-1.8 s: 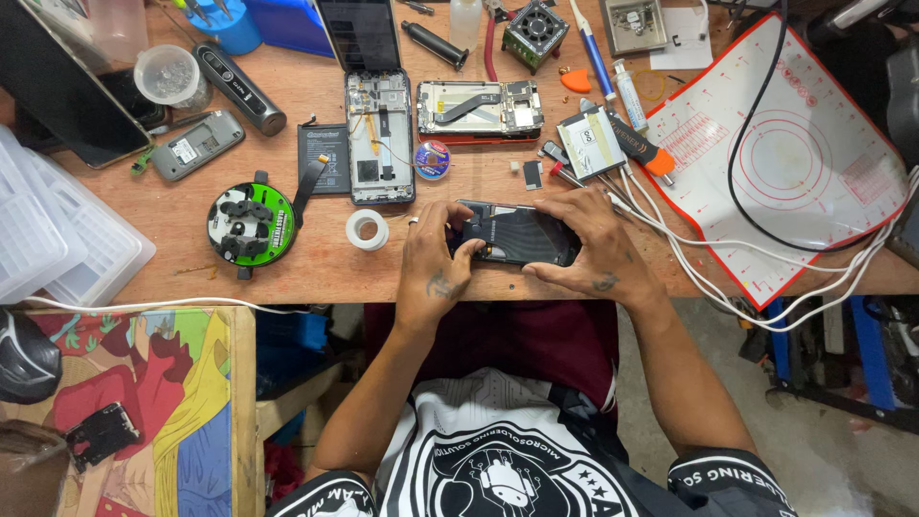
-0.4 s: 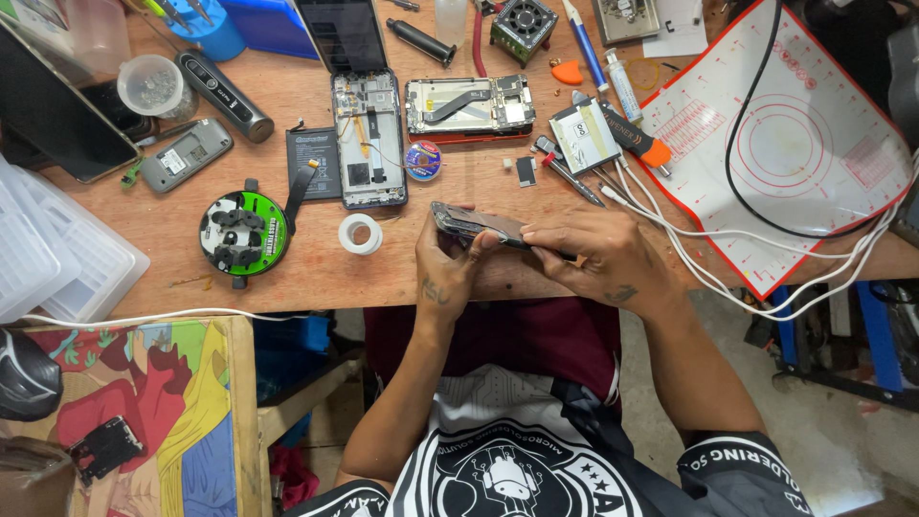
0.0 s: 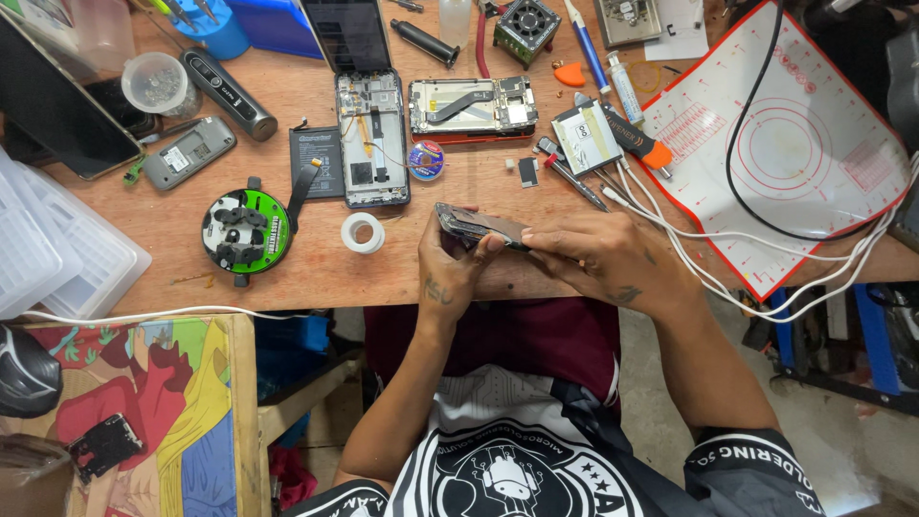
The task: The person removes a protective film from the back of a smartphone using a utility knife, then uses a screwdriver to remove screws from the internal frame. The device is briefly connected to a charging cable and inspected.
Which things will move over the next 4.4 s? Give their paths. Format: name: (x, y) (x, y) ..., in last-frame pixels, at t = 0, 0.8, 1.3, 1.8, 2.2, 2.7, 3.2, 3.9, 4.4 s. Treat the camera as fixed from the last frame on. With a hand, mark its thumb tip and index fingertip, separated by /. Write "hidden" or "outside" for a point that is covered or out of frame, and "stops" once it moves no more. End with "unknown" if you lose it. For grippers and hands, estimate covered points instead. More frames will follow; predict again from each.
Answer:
black smartphone with open back: (485, 228) (477, 225) (472, 225) (472, 226) (475, 224) (481, 226) (486, 231) (506, 230) (509, 225)
large piece of black protective film: (501, 225) hidden hidden hidden (495, 220) (498, 220) (500, 223) (531, 230) (530, 225)
left hand: (501, 239)/(475, 212) (495, 228)/(471, 212) (492, 226)/(468, 214) (491, 225)/(467, 215) (494, 236)/(464, 208) (501, 241)/(464, 210) (509, 249)/(472, 208) (503, 252)/(477, 192) (493, 244)/(455, 185)
right hand: (541, 262)/(528, 239) (523, 262)/(520, 235) (515, 260)/(514, 239) (514, 262)/(519, 245) (518, 248)/(518, 225) (508, 251)/(515, 236) (515, 247)/(517, 230) (523, 270)/(524, 203) (526, 264)/(526, 187)

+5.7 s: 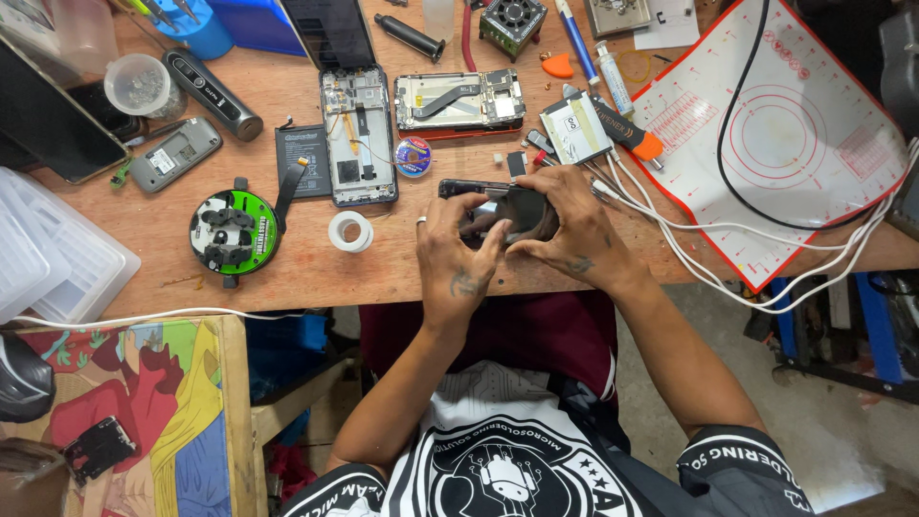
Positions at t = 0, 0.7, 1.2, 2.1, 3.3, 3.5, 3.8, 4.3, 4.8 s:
black smartphone with open back: (498, 205) (496, 207) (499, 208) (497, 212) (497, 187) (499, 195) (496, 200) (494, 201) (488, 204)
small piece of black protective film: (481, 220) (473, 219) (474, 221) (425, 226) hidden hidden hidden hidden hidden
left hand: (507, 224)/(484, 198) (485, 207)/(484, 202) (486, 206)/(483, 201) (449, 199)/(448, 191) (484, 209)/(487, 197) (489, 213)/(493, 209) (486, 216)/(488, 210) stops
right hand: (507, 258)/(521, 180) (509, 257)/(517, 178) (508, 256)/(518, 177) (509, 255)/(520, 178) (523, 209)/(538, 172) (528, 216)/(545, 192) (519, 226)/(549, 203) (514, 222)/(544, 200) (515, 219)/(542, 204)

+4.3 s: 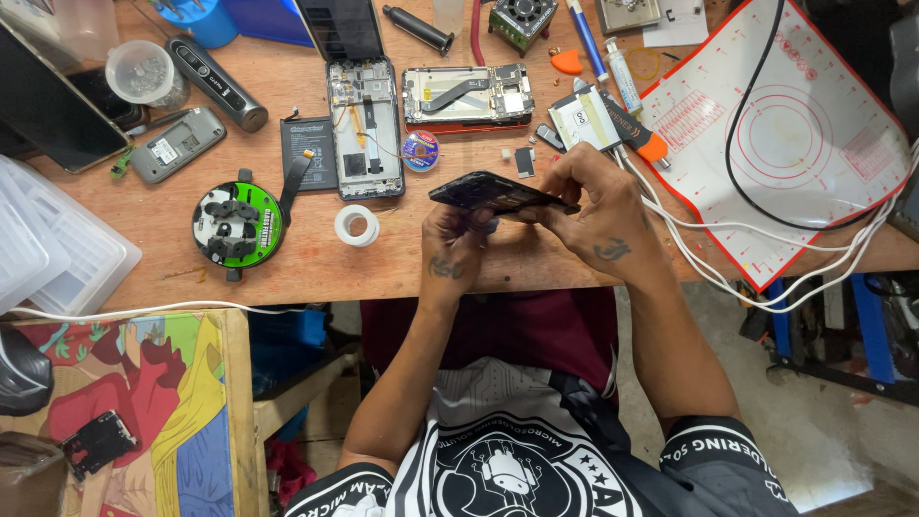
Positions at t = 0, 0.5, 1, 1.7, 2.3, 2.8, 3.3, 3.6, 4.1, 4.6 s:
black smartphone with open back: (500, 194) (493, 197) (492, 182) (481, 192) (468, 191) (467, 190) (467, 187) (465, 186) (473, 193) (475, 190)
large piece of black protective film: (534, 203) (529, 205) (524, 207) (513, 213) hidden hidden hidden hidden hidden hidden
left hand: (490, 207)/(493, 203) (491, 209)/(490, 205) (494, 203)/(497, 200) (486, 211)/(465, 166) (491, 202)/(461, 169) (496, 202)/(461, 172) stops
right hand: (520, 214)/(551, 192) (522, 211)/(549, 196) (523, 196)/(548, 181) (524, 249)/(521, 209) (522, 216)/(517, 199) (532, 227)/(512, 203) (523, 222)/(512, 197) (523, 224)/(517, 209) (530, 212)/(523, 195) (527, 217)/(525, 199)

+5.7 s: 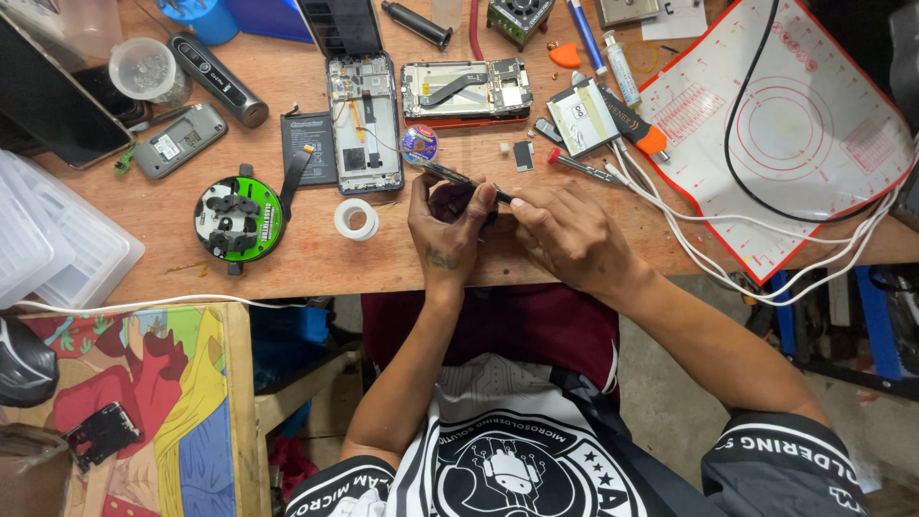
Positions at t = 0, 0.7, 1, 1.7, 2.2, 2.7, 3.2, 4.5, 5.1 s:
black smartphone with open back: (471, 182) (460, 204) (472, 199) (458, 207) (455, 208) (456, 209) (456, 212) (463, 219) (455, 201)
large piece of black protective film: hidden (489, 220) (503, 218) (492, 233) (488, 233) (489, 236) (492, 237) (491, 252) (483, 233)
orange and black utility knife: (633, 125) (634, 119) (673, 115) (629, 193) (603, 208) (592, 203) (594, 201) (573, 206) (626, 185)
left hand: (490, 186)/(463, 180) (442, 204)/(446, 152) (451, 182)/(469, 175) (470, 189)/(463, 187) (463, 191)/(462, 193) (468, 190)/(465, 196) (474, 188)/(466, 195) (479, 202)/(471, 205) (442, 184)/(456, 169)
right hand: (522, 224)/(519, 202) (625, 140)/(640, 110) (669, 118)/(686, 110) (586, 198)/(582, 184) (556, 220)/(567, 204) (550, 216)/(556, 204) (543, 214)/(553, 201) (540, 220)/(537, 217) (578, 179)/(558, 176)

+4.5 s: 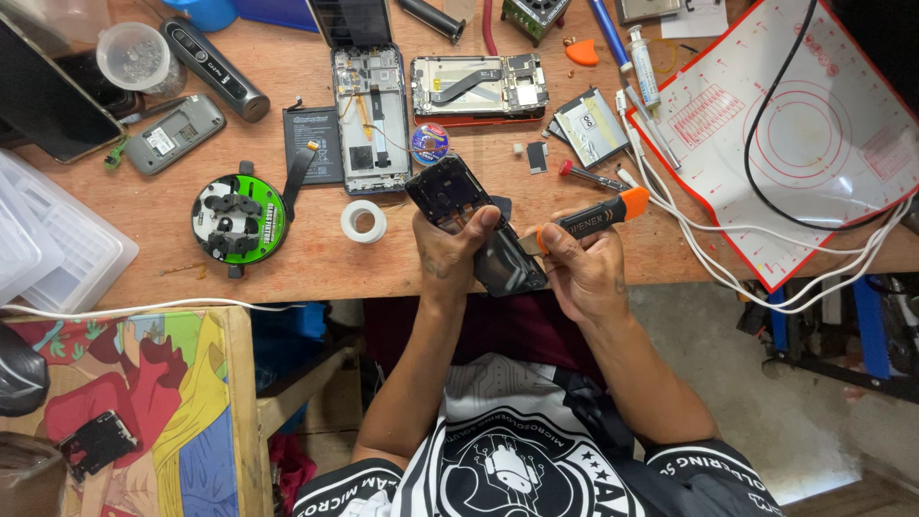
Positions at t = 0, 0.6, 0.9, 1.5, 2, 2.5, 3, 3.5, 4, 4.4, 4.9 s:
black smartphone with open back: (474, 227) (466, 208) (459, 204) (431, 201) (362, 231) (348, 246) (345, 261) (441, 248) (438, 246) (443, 244) (433, 220)
large piece of black protective film: (503, 263) (494, 242) (486, 241) (542, 223) (542, 206) (527, 197) (528, 229) (536, 235) (508, 236) (505, 243) (505, 243)
orange and black utility knife: (592, 220) (652, 203) (525, 245) (620, 228) (535, 244) (479, 218) (562, 209) (549, 221) (502, 208) (608, 90) (678, 84)
left hand: (493, 211)/(482, 212) (454, 190)/(468, 174) (448, 188)/(456, 171) (407, 185)/(416, 163) (321, 222)/(328, 189) (307, 242)/(322, 217) (301, 257)/(313, 224) (416, 229)/(433, 213) (410, 223)/(432, 217) (415, 223)/(434, 213) (403, 193)/(417, 178)
right hand: (554, 231)/(551, 227) (599, 193)/(577, 188) (508, 253)/(520, 206) (561, 263)/(577, 260) (526, 259)/(542, 233) (472, 247)/(498, 198) (527, 226)/(544, 223) (538, 259)/(563, 188) (512, 244)/(514, 177) (617, 126)/(626, 112) (671, 116)/(701, 94)

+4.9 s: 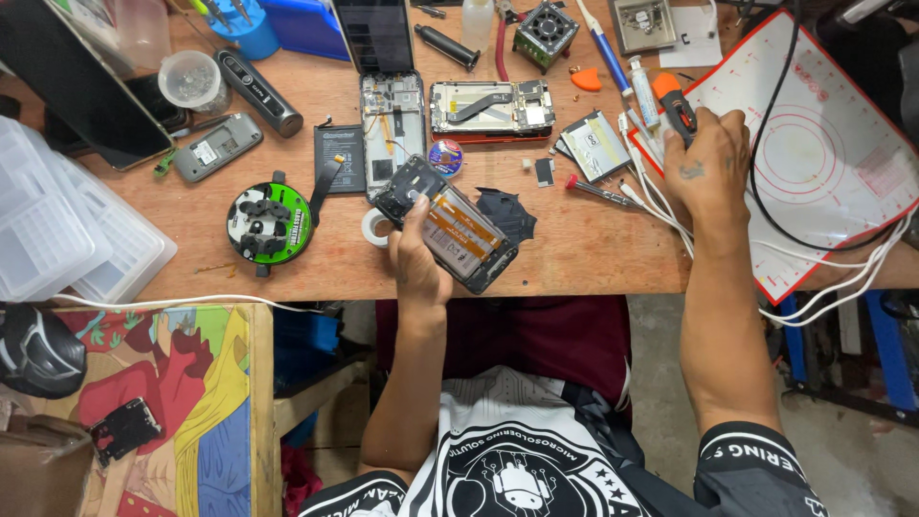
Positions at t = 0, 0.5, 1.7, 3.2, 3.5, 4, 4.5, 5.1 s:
black smartphone with open back: (445, 224) (443, 258) (478, 239) (514, 238) (518, 235) (515, 235) (503, 236) (502, 237)
red-capped precision screwdriver: (597, 191) (597, 191) (597, 191) (590, 193) (585, 184) (548, 132) (499, 183) (494, 182)
left hand: (419, 198)/(432, 187) (425, 232)/(433, 217) (406, 232)/(424, 202) (479, 281)/(452, 211) (483, 280)/(459, 215) (491, 282)/(456, 207) (488, 281)/(460, 195) (489, 280)/(460, 199)
right hand: (671, 137)/(699, 117) (506, 245)/(514, 190) (498, 292)/(495, 210) (594, 205)/(603, 182) (590, 191)/(599, 179) (538, 157)/(584, 77) (495, 202)/(508, 149) (491, 200)/(501, 152)

